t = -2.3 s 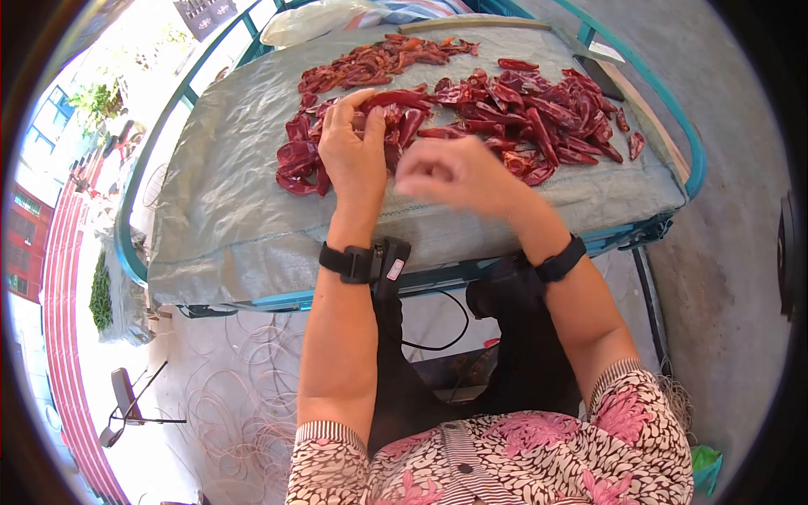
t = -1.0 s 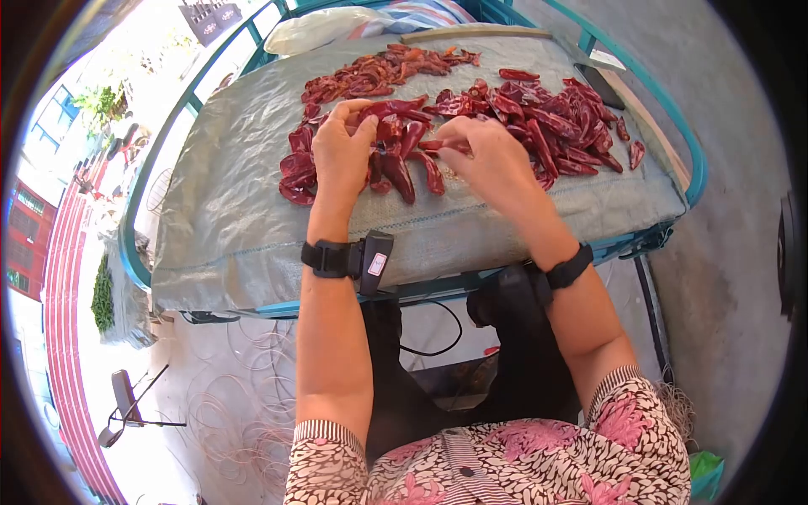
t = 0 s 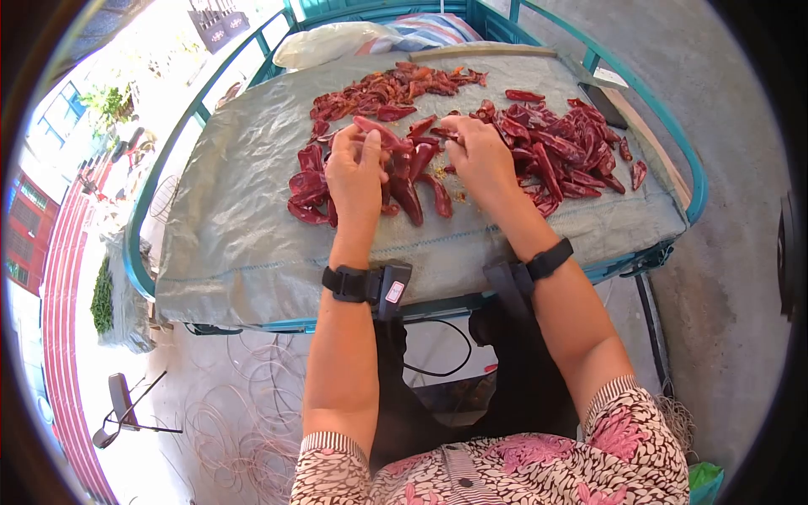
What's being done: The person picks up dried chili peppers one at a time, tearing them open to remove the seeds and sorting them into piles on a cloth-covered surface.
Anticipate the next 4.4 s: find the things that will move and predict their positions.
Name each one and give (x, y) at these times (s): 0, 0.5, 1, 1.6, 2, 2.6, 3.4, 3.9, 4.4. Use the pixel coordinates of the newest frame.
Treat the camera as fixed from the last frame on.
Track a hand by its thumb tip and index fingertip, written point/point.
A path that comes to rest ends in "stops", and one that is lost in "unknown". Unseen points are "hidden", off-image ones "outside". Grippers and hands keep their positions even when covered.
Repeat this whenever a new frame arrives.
wide maroon dried chili: hidden (403, 151) (399, 145) (385, 157) hidden hidden hidden hidden hidden
bright red dried chili: hidden hidden hidden (445, 129) (423, 133) (390, 156) (403, 140) (412, 159) hidden
left hand: (375, 133)/(370, 128) (386, 146)/(381, 139) (408, 157)/(391, 129) (399, 156)/(385, 132) (406, 161)/(405, 121) (395, 162)/(372, 125) (402, 150)/(368, 117) (403, 151)/(388, 127) (403, 158)/(398, 140)
right hand: (446, 142)/(445, 120) (418, 157)/(418, 143) (419, 140)/(417, 122) (461, 138)/(463, 129) (440, 132)/(439, 128) (507, 157)/(504, 139) (492, 128)/(493, 128) (472, 140)/(473, 134) (478, 158)/(483, 146)

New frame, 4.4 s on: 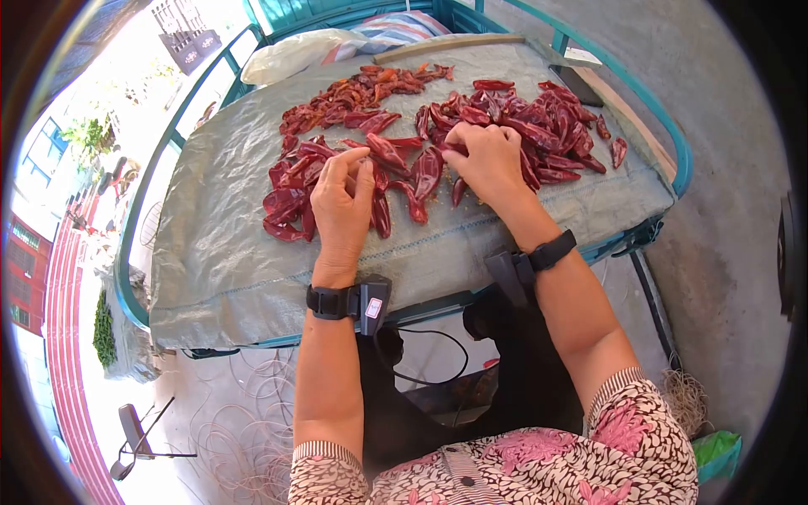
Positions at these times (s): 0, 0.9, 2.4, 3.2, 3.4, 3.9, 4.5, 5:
broad red dried chili: hidden (368, 177) (361, 158) hidden hidden hidden hidden hidden
left hand: (367, 165)/(361, 148) (340, 161)/(339, 151) (354, 169)/(351, 154) (340, 158)/(340, 143) (329, 160)/(326, 144) (340, 161)/(340, 150) (342, 163)/(345, 154) (347, 164)/(350, 155)
right hand: (447, 155)/(451, 142) (458, 173)/(444, 159) (451, 155)/(452, 142) (419, 139)/(419, 130) (423, 142)/(426, 133) (409, 144)/(422, 139) (396, 145)/(410, 133) (392, 148)/(405, 136)

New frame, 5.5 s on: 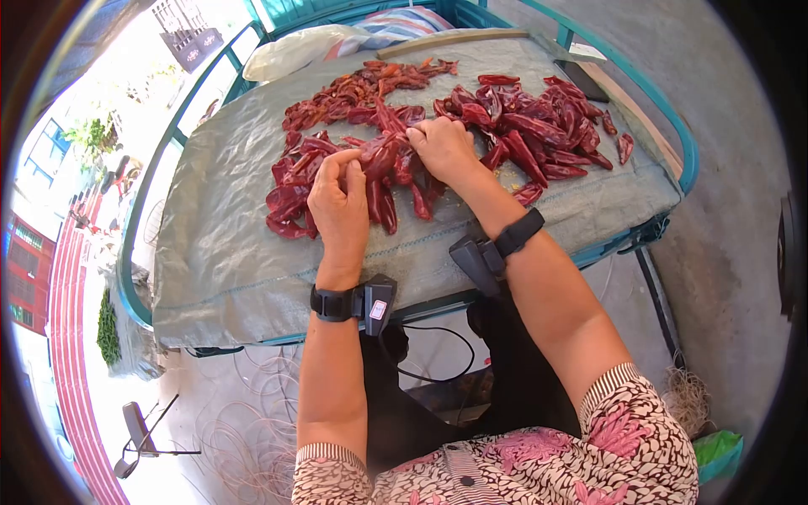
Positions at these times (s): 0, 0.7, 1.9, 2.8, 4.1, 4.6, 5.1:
small red dried chili: hidden hidden (390, 147) (368, 142) hidden hidden hidden
long flat purple-red dried chili: hidden hidden hidden hidden (408, 90) (369, 125) (380, 125)
left hand: (353, 165)/(355, 159) (353, 162)/(340, 132) (380, 162)/(364, 139) (369, 164)/(356, 148) (354, 160)/(350, 152) (366, 163)/(356, 150) (348, 157)/(346, 149)
right hand: (405, 135)/(415, 137) (388, 154)/(375, 149) (388, 156)/(377, 117) (411, 129)/(410, 107) (416, 129)/(406, 113) (393, 169)/(380, 167) (394, 167)/(380, 165)

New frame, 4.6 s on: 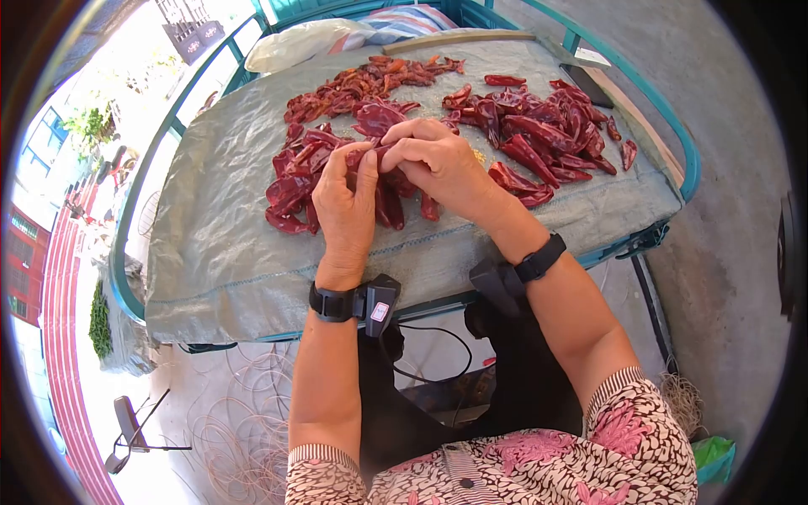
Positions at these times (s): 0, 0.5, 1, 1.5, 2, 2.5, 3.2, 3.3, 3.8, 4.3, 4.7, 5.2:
long flat purple-red dried chili: (379, 119) (390, 119) (392, 117) (392, 108) (373, 112) (395, 106) (371, 149) (378, 149) (380, 153) (384, 134) (389, 137) (383, 132)
left hand: (373, 157)/(364, 144) (355, 151)/(353, 142) (345, 151)/(339, 144) (400, 171)/(381, 139) (401, 171)/(387, 146) (372, 156)/(362, 142) (378, 168)/(354, 126) (381, 169)/(368, 129) (359, 163)/(348, 135) (364, 161)/(354, 135) (372, 164)/(359, 138) (360, 155)/(346, 131)
right hand: (401, 165)/(388, 163) (403, 163)/(388, 160) (406, 155)/(392, 148) (404, 143)/(395, 134) (392, 153)/(383, 143) (410, 138)/(402, 126) (399, 153)/(387, 141) (407, 145)/(395, 132) (514, 100)/(518, 81) (492, 134)/(493, 121) (495, 178)/(492, 154) (475, 138)/(475, 124)

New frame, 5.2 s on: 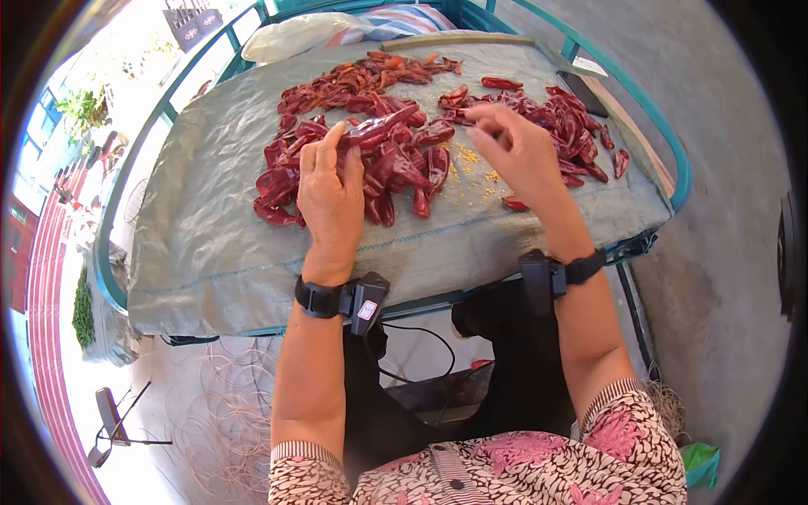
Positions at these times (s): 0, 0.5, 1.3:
short red dried chili: (515, 203) (518, 183) (427, 159)
right hand: (471, 137)/(472, 123) (519, 190)/(509, 179) (470, 136)/(470, 121)

